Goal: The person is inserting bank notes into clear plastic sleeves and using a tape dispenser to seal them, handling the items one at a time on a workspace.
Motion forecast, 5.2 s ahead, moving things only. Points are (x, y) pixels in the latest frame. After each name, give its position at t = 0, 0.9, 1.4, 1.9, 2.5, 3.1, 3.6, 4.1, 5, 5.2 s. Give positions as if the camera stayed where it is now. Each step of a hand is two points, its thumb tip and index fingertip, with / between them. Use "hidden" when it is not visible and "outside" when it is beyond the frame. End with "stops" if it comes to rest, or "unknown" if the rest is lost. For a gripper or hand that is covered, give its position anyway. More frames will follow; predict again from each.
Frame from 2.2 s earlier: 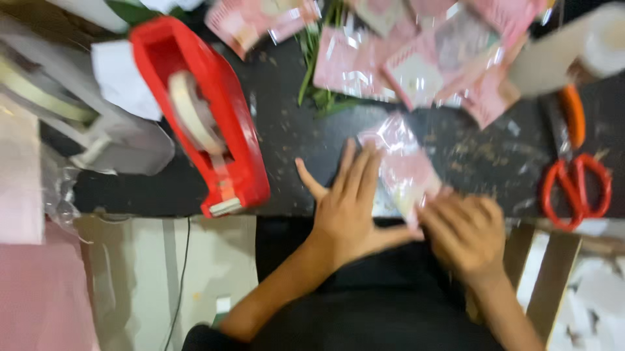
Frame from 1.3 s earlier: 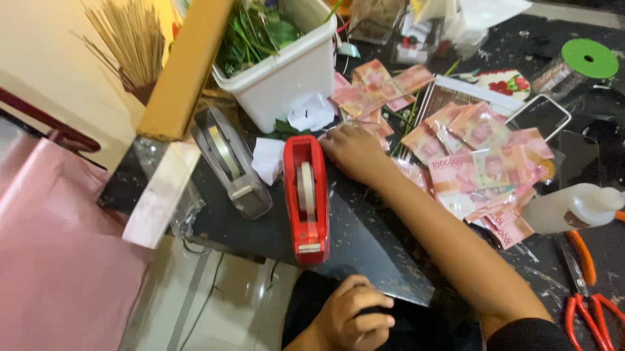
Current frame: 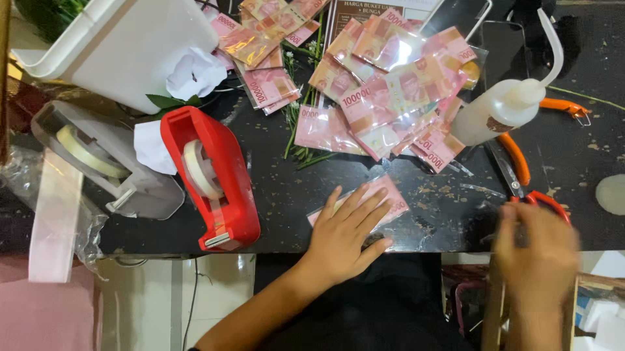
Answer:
pink banknote in clear sleeve: (359, 210) (353, 231) (369, 222) (362, 223) (353, 214) (345, 205) (347, 199) (355, 213) (367, 215) (371, 207)
left hand: (391, 239)/(392, 201) (350, 216)/(358, 201) (351, 222)/(348, 213) (348, 226)/(338, 215) (346, 226)/(337, 222) (342, 203)/(335, 203) (345, 219)/(338, 215) (344, 221)/(335, 222) (337, 213)/(344, 212) (341, 211)/(345, 218)
right hand: (511, 210)/(513, 208) (392, 211)/(390, 205) (356, 243)/(359, 225) (361, 233)/(367, 225) (366, 232)/(370, 217) (355, 241)/(368, 217) (371, 225)/(369, 222) (387, 219)/(389, 216) (378, 229)/(375, 221) (368, 232)/(375, 240)

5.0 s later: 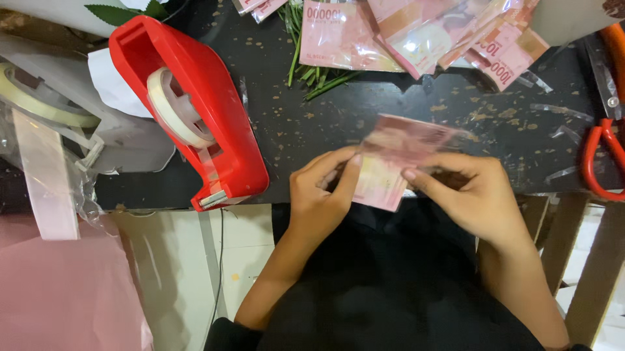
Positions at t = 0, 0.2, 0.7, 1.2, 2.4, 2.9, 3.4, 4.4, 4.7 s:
pink banknote in clear sleeve: (395, 159) (401, 149) (409, 155) (418, 151) (378, 154) (381, 182) (376, 173) (374, 189) (373, 200)
left hand: (356, 160)/(365, 156) (362, 158)/(367, 165) (364, 189)/(366, 178) (386, 187)/(375, 163) (334, 166)/(334, 147) (360, 169)/(357, 151) (352, 154)/(353, 145) (356, 166)/(368, 158) (364, 184)/(371, 167)
right hand: (409, 175)/(404, 165) (396, 180)/(404, 190) (425, 176)/(429, 169) (422, 158)/(437, 163) (443, 161)/(448, 159) (435, 159)/(437, 147) (422, 162)/(412, 144) (401, 146)/(388, 143) (396, 152)/(390, 151)

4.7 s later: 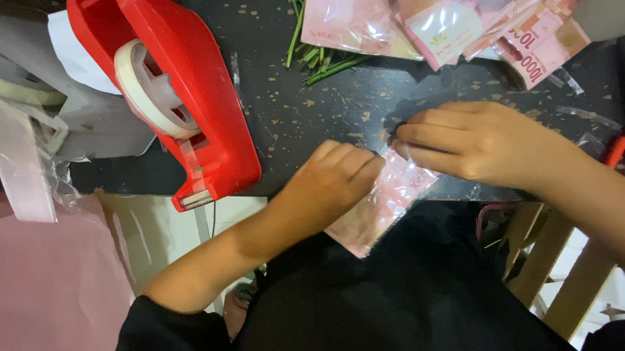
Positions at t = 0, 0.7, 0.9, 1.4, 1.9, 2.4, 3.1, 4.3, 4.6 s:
pink banknote in clear sleeve: (379, 202) (405, 206) (407, 206) (412, 189) (429, 134) (419, 140) (424, 175) (419, 166) (420, 168)
left hand: (370, 182)/(379, 164) (388, 186)/(391, 160) (391, 192)/(398, 160) (386, 156)/(399, 135) (385, 115)/(390, 97) (382, 124)/(375, 95) (389, 144)/(380, 106) (396, 142)/(379, 87) (393, 142)/(383, 91)
right hand: (410, 151)/(403, 148) (420, 136)/(410, 135) (429, 131)/(414, 133) (329, 150)/(320, 135) (188, 180)/(195, 184) (216, 256)/(230, 263) (422, 139)/(412, 138) (393, 128)/(416, 117) (396, 130)/(413, 121)

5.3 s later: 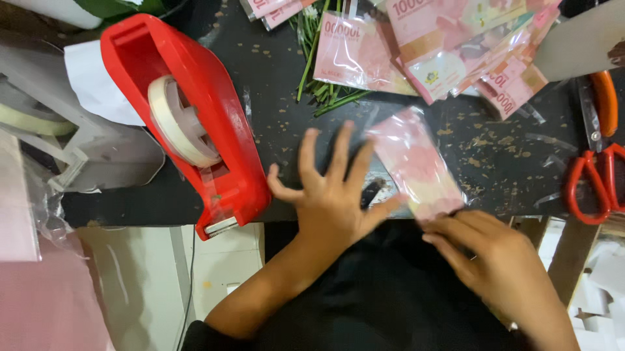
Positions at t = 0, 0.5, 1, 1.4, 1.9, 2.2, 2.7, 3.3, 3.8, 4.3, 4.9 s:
pink banknote in clear sleeve: (416, 166) (410, 160) (413, 153) (407, 150) (403, 157) (406, 156) (404, 159) (397, 159) (398, 150) (395, 145) (401, 157)
left hand: (413, 201)/(369, 136) (389, 166)/(387, 165) (391, 171)/(387, 168) (397, 178)/(385, 173) (411, 198)/(381, 167) (394, 204)/(377, 164) (406, 204)/(381, 155) (414, 214)/(378, 167) (402, 193)/(379, 172) (405, 189)/(378, 174) (433, 241)/(379, 166)
right hand: (427, 246)/(424, 228) (402, 223)/(418, 200) (407, 210)/(411, 204) (415, 215)/(407, 202) (411, 233)/(410, 220) (270, 234)/(258, 222) (225, 252)/(230, 257) (406, 213)/(403, 210) (401, 188)/(400, 188) (398, 178)/(401, 179) (432, 235)/(440, 214)

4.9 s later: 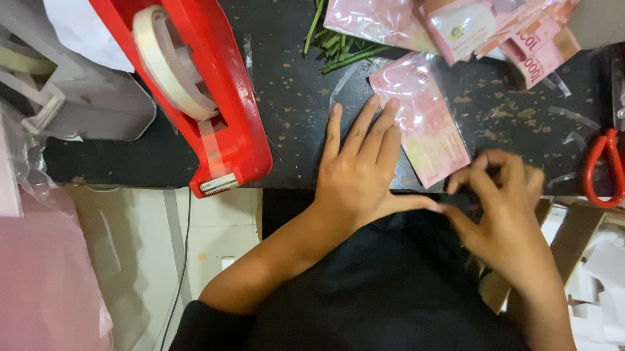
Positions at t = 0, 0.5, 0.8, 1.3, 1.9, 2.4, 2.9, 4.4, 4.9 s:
pink banknote in clear sleeve: (420, 121) (423, 119) (425, 124) (428, 124) (423, 121) (419, 115) (418, 110) (407, 143) (413, 161)
left hand: (447, 213)/(395, 130) (408, 165)/(404, 107) (409, 154)/(395, 133) (421, 156)/(398, 132) (424, 156)/(398, 133) (414, 142)/(396, 133) (430, 155)/(397, 132) (390, 122)/(392, 111) (368, 159)/(376, 149)
right hand: (442, 209)/(454, 187) (241, 179)/(241, 170) (207, 171)/(213, 173) (256, 214)/(270, 216) (445, 184)/(437, 185) (437, 175)/(443, 135) (436, 171)/(454, 140) (445, 123)/(441, 107) (444, 118)/(437, 114)

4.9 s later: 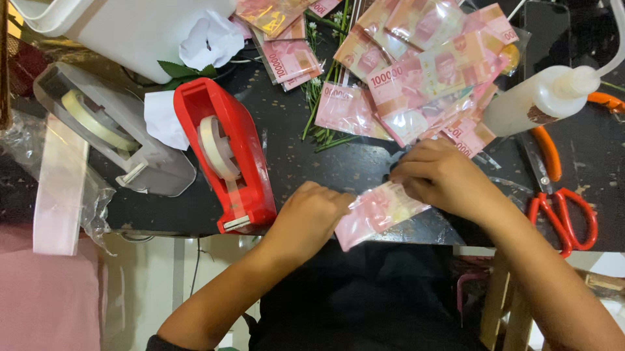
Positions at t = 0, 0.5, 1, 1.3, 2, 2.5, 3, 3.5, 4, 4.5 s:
pink banknote in clear sleeve: (381, 212) (378, 210) (368, 170) (354, 194) (345, 212) (344, 213) (345, 210) (344, 210) (354, 209) (349, 217)
left hand: (347, 210)/(353, 203) (366, 197)/(366, 188) (362, 193)/(343, 168) (354, 203)/(338, 211) (377, 239)/(381, 211) (382, 235)/(381, 212) (374, 221)/(377, 220) (369, 226)/(385, 221) (366, 230)/(366, 232) (361, 221)/(377, 220)
right hand: (401, 182)/(395, 178) (398, 176)/(387, 179) (358, 230)/(373, 205) (390, 233)/(378, 221) (399, 231)/(394, 217) (406, 229)/(391, 219) (392, 227)/(391, 219) (393, 228)/(391, 215) (395, 213)/(396, 209) (399, 208)/(396, 187)

